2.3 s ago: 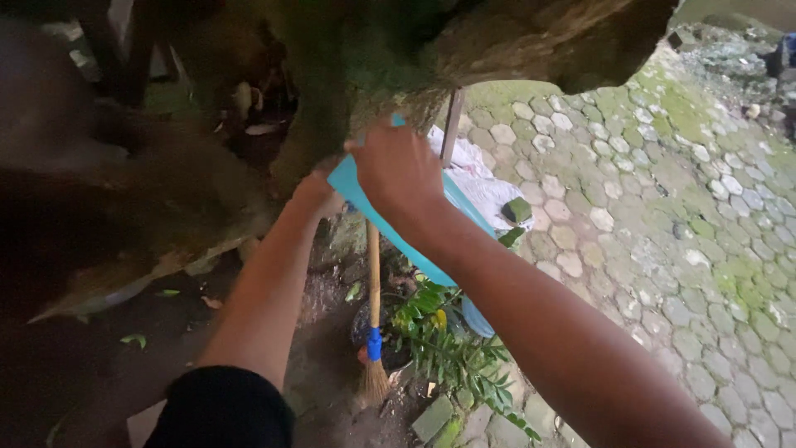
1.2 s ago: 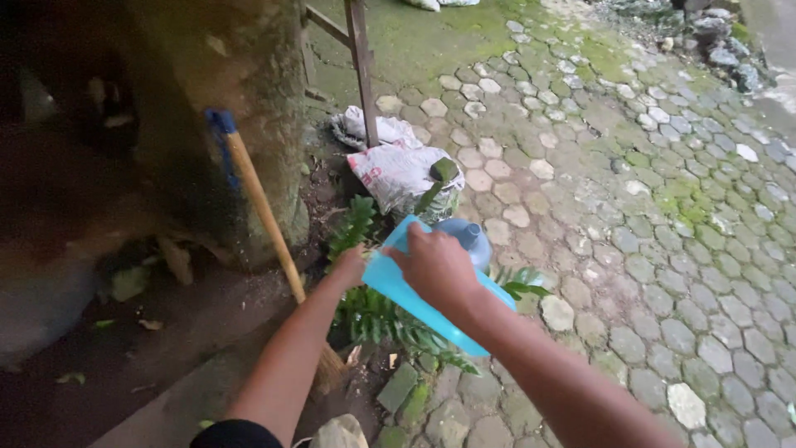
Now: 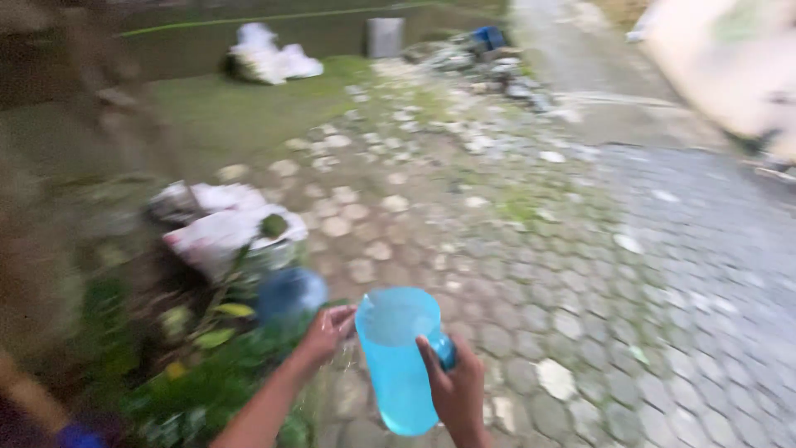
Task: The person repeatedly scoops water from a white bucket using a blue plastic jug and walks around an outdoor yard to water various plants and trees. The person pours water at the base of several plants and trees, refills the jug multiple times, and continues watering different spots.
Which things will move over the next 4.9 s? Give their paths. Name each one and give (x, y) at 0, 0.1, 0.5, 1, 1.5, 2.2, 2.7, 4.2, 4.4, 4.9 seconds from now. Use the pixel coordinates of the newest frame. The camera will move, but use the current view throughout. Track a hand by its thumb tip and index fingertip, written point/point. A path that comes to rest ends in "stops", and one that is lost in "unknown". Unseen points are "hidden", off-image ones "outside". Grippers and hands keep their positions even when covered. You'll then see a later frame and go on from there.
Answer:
blue plastic jug: (403, 358) (464, 374) outside outside outside hidden hidden hidden hidden hidden
left hand: (361, 314)/(369, 313) (420, 321)/(431, 333) outside outside outside unknown
right hand: (422, 341)/(446, 367) (485, 367)/(503, 396) outside outside outside unknown

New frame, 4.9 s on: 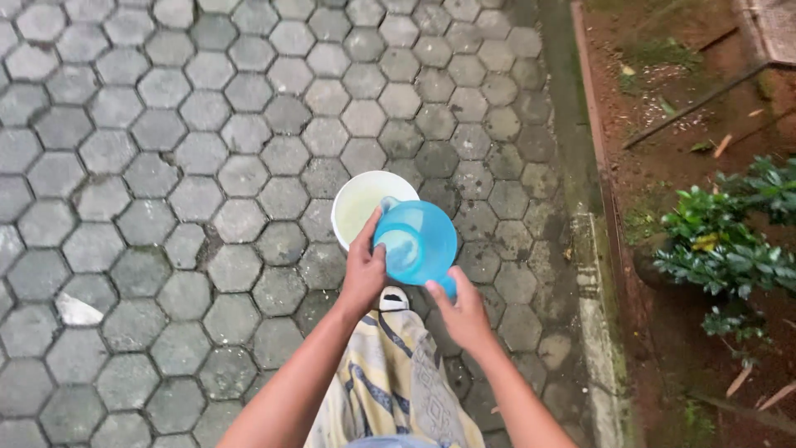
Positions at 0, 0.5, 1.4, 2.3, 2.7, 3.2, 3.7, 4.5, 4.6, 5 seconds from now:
blue plastic jug: (415, 241) (379, 197) (377, 214) (370, 227) (372, 220) (379, 204) (392, 192) (522, 129) (567, 107) outside
white plastic bucket: (371, 215) (371, 215) (379, 216) (379, 215) (377, 210) (374, 207) (383, 204) (383, 204) (383, 204) hidden
left hand: (383, 248)/(380, 205) (358, 209)/(346, 200) (346, 208)/(344, 181) (342, 213)/(347, 186) (342, 208)/(347, 183) (342, 209)/(346, 181) (359, 200)/(344, 185) (482, 72)/(494, 92) (532, 32)/(550, 65) outside
right hand: (429, 282)/(440, 290) (388, 217)/(394, 221) (378, 210)/(385, 221) (367, 211)/(377, 219) (372, 213)/(379, 221) (385, 214)/(389, 222) (406, 199)/(414, 211) (538, 144)/(563, 168) (585, 124)/(612, 153) outside

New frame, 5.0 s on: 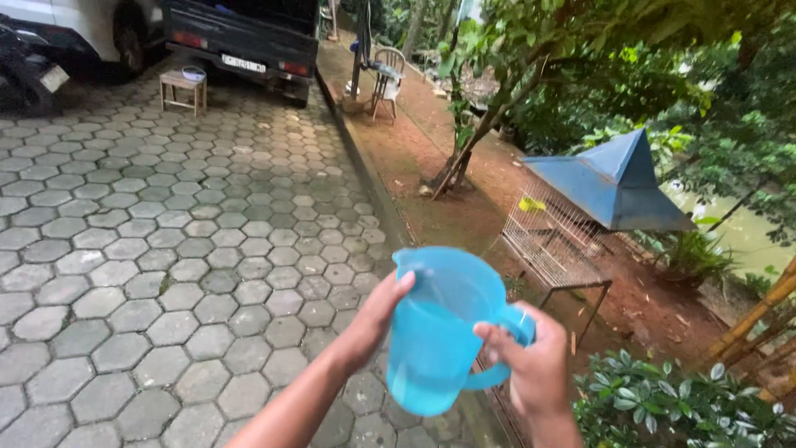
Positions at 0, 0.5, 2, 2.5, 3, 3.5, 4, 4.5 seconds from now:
blue plastic jug: (442, 330) (458, 228) (388, 99) (386, 81) (386, 72) (382, 65) (377, 59) (395, 55)
left hand: (413, 273)/(440, 267) (442, 197)/(449, 189) (380, 89)/(380, 85) (381, 72)/(382, 71) (382, 63)/(382, 63) (377, 59)/(378, 59) (372, 58)/(374, 56) (389, 56)/(391, 53)
right hand: (482, 327)/(499, 340) (483, 221)/(499, 231) (397, 94)/(405, 98) (396, 80)/(401, 84) (395, 73)/(400, 76) (389, 67)/(395, 69) (381, 58)/(385, 62) (398, 54)/(402, 56)

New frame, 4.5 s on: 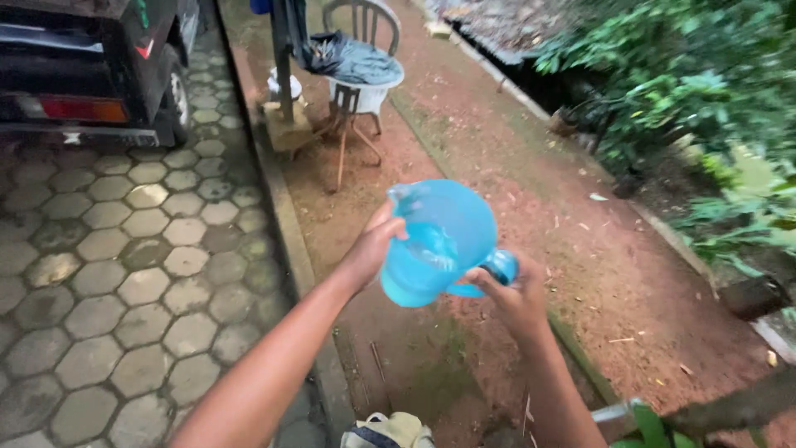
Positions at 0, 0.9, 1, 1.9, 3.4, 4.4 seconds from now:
blue plastic jug: (435, 243) (542, 81) (542, 76) (573, 29) (537, 29) (520, 9)
left hand: (396, 242)/(405, 198) (526, 68)/(539, 55) (525, 64)/(538, 52) (564, 20)/(571, 18) (527, 28)/(528, 27) (514, 8)/(517, 6)
right hand: (459, 271)/(485, 278) (554, 88)/(566, 94) (557, 81)/(568, 86) (579, 40)/(588, 40) (543, 32)/(549, 32) (523, 15)/(528, 15)

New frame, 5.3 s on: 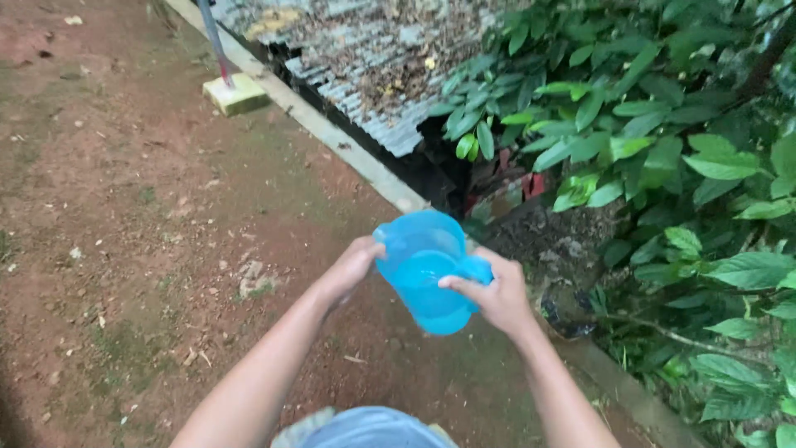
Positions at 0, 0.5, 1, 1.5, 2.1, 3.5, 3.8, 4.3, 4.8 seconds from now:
blue plastic jug: (429, 271) (460, 197) (460, 136) (459, 129) (460, 125) (459, 119) (470, 114) (426, 95) (316, 68)
left hand: (401, 251)/(407, 249) (415, 185)/(423, 191) (429, 184)/(422, 189) (434, 195)/(426, 197) (431, 192)/(426, 199) (432, 176)/(426, 183) (437, 155)/(434, 164) (388, 112)/(381, 118) (283, 76)/(281, 79)
right hand: (444, 282)/(469, 280) (462, 195)/(484, 197) (457, 140)/(470, 144) (455, 132)/(466, 136) (454, 129)/(467, 132) (453, 122)/(471, 125) (470, 116)/(488, 115) (427, 86)/(453, 86) (318, 56)/(335, 59)

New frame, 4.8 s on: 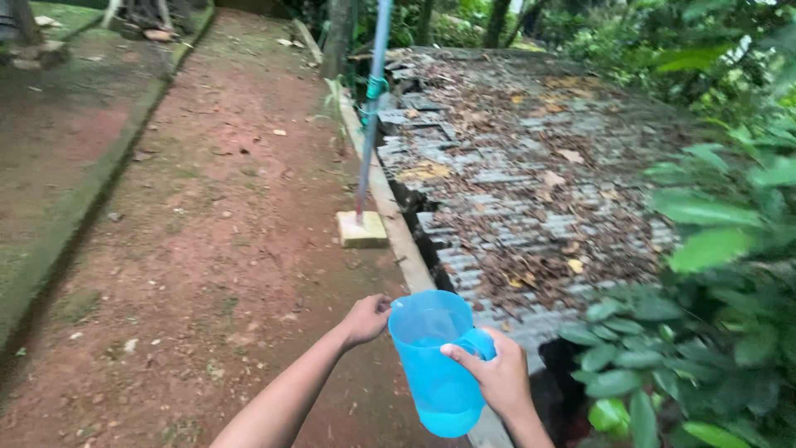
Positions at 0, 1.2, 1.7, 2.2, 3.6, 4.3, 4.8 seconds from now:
blue plastic jug: (437, 362) (312, 165) (279, 119) (279, 99) (332, 65) (355, 76) (361, 80)
left hand: (395, 310)/(393, 304) (298, 173)/(292, 166) (282, 134)/(281, 131) (284, 118)/(283, 118) (344, 102)/(345, 109) (365, 120)/(365, 127) (373, 135)/(372, 140)
right hand: (446, 347)/(471, 359) (312, 159)/(325, 162) (281, 115)/(294, 121) (279, 93)/(290, 98) (331, 63)/(338, 65) (352, 73)/(362, 78) (359, 77)/(370, 83)

